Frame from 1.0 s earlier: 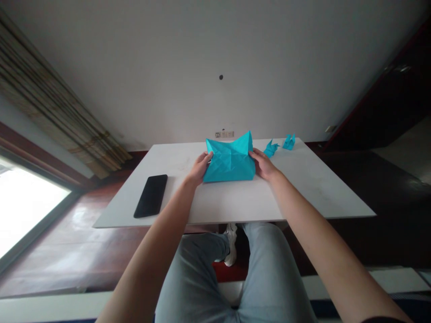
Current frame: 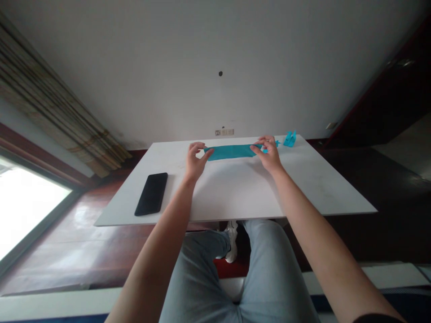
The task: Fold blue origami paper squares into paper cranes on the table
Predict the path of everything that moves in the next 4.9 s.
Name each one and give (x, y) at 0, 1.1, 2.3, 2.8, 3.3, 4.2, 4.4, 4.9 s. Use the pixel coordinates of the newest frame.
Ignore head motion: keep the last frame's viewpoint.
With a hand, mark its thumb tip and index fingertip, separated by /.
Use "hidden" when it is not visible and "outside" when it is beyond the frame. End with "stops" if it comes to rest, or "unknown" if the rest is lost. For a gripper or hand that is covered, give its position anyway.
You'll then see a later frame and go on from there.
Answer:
blue origami paper sheet: (232, 152) (229, 153) (231, 159) (232, 163) (231, 157) (233, 161) (236, 157) (235, 158)
left hand: (214, 149)/(207, 151) (218, 152)/(208, 143) (227, 157)/(224, 150) (225, 156)/(222, 154) (228, 155)/(223, 157) (225, 154)/(222, 155) (225, 155)/(224, 151) (227, 160)/(225, 154)
right hand: (249, 146)/(253, 146) (247, 147)/(249, 141) (236, 160)/(235, 144) (239, 152)/(242, 152) (239, 154)/(243, 153) (239, 154)/(243, 155) (242, 151)/(245, 151) (241, 153)/(242, 153)

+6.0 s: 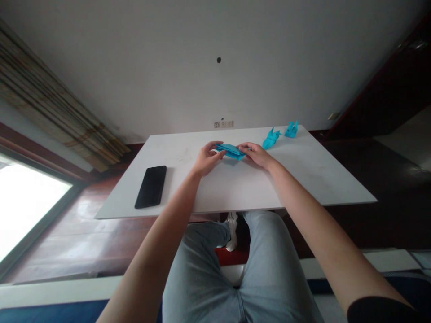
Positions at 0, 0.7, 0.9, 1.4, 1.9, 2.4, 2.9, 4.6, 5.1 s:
blue origami paper sheet: (230, 151) (229, 150) (229, 150) (233, 144) (231, 157) (232, 159) (232, 163) (215, 152) (231, 156)
left hand: (226, 152)/(222, 144) (225, 156)/(223, 144) (223, 156)/(220, 141) (222, 152)/(223, 147) (223, 157)/(215, 159) (227, 164)/(229, 145) (230, 164)/(231, 160) (212, 138)/(210, 148) (218, 148)/(219, 151)
right hand: (237, 148)/(236, 149) (235, 160)/(232, 148) (236, 157)/(232, 148) (248, 135)/(243, 143) (242, 143)/(246, 141) (237, 155)/(236, 152) (236, 163)/(239, 157) (254, 129)/(247, 138) (246, 137)/(243, 146)

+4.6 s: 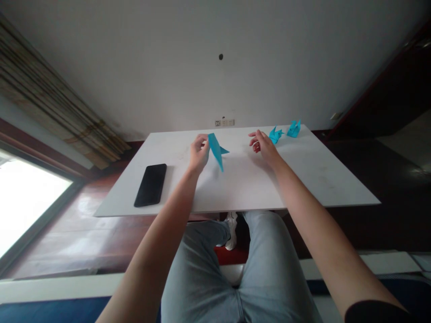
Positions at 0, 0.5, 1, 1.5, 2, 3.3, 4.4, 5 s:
blue origami paper sheet: (216, 151) (232, 155) (231, 158) (229, 160) (224, 155) (234, 151) (239, 149) (234, 148)
left hand: (214, 136)/(210, 147) (219, 147)/(220, 150) (226, 156)/(222, 142) (227, 150)/(228, 149) (222, 145)/(221, 142) (225, 148)/(228, 141) (239, 160)/(233, 142) (220, 140)/(225, 146)
right hand: (257, 128)/(249, 137) (248, 137)/(244, 145) (243, 150)/(242, 147) (237, 157)/(236, 155) (239, 149)/(237, 147) (237, 154)/(237, 151) (236, 150)/(237, 143) (243, 144)/(238, 144)

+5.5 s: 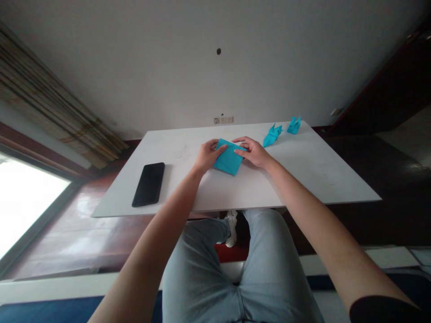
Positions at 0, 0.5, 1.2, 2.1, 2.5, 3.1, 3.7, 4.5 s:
blue origami paper sheet: (229, 158) (237, 141) (232, 146) (228, 157) (231, 155) (231, 158) stops
left hand: (229, 145)/(225, 145) (216, 139)/(213, 139) (234, 160)/(227, 139) (223, 157)/(223, 152) (231, 162)/(228, 155) (228, 158)/(226, 157) (228, 162)/(231, 160) (229, 158)/(226, 153)
right hand: (233, 152)/(231, 143) (244, 136)/(245, 131) (240, 140)/(237, 138) (241, 160)/(235, 156) (242, 154)/(237, 149) (242, 157)/(237, 150) (239, 155)/(240, 156) (236, 160)/(231, 156)

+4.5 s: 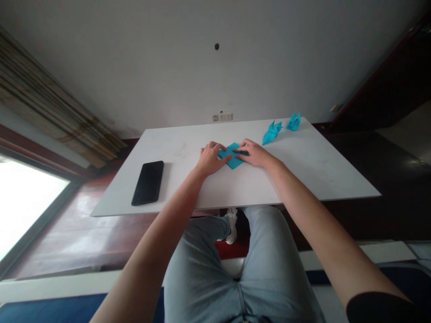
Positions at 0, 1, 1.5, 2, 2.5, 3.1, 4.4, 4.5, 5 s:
blue origami paper sheet: (233, 156) (234, 159) (234, 158) (234, 157) (234, 160) (231, 151) (231, 146) (231, 145) (232, 151)
left hand: (229, 156)/(225, 151) (228, 157)/(225, 155) (238, 165)/(230, 156) (236, 167)/(228, 151) (230, 159)/(225, 151) (229, 144)/(222, 151) (231, 146)/(224, 139) (230, 144)/(223, 138) (228, 146)/(226, 141)
right hand: (236, 157)/(231, 153) (236, 161)/(231, 155) (235, 160)/(233, 155) (236, 158)/(240, 150) (235, 154)/(241, 147) (233, 151)/(238, 148) (234, 150)/(238, 138) stops

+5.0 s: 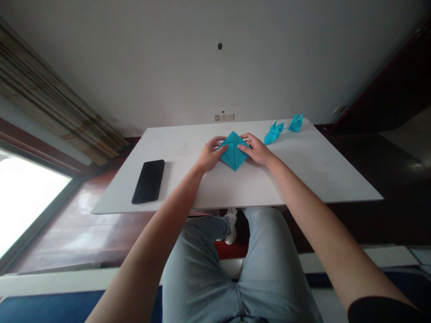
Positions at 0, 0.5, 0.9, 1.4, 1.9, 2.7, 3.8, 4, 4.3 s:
blue origami paper sheet: (233, 151) (234, 157) (234, 159) (234, 157) (235, 160) (237, 160) (232, 156) stops
left hand: (229, 146)/(227, 141) (229, 147)/(228, 147) (233, 149)/(232, 148) (233, 161)/(230, 146) (236, 163)/(231, 151) (227, 161)/(227, 158) (227, 151)/(224, 155) (227, 149)/(223, 155) (224, 148)/(222, 140)
right hand: (236, 147)/(239, 141) (238, 149)/(239, 145) (237, 148)/(235, 147) (239, 143)/(240, 139) (234, 150)/(234, 149) (239, 145)/(241, 153) (238, 161)/(237, 150) (238, 154)/(241, 152) (236, 156)/(237, 145)

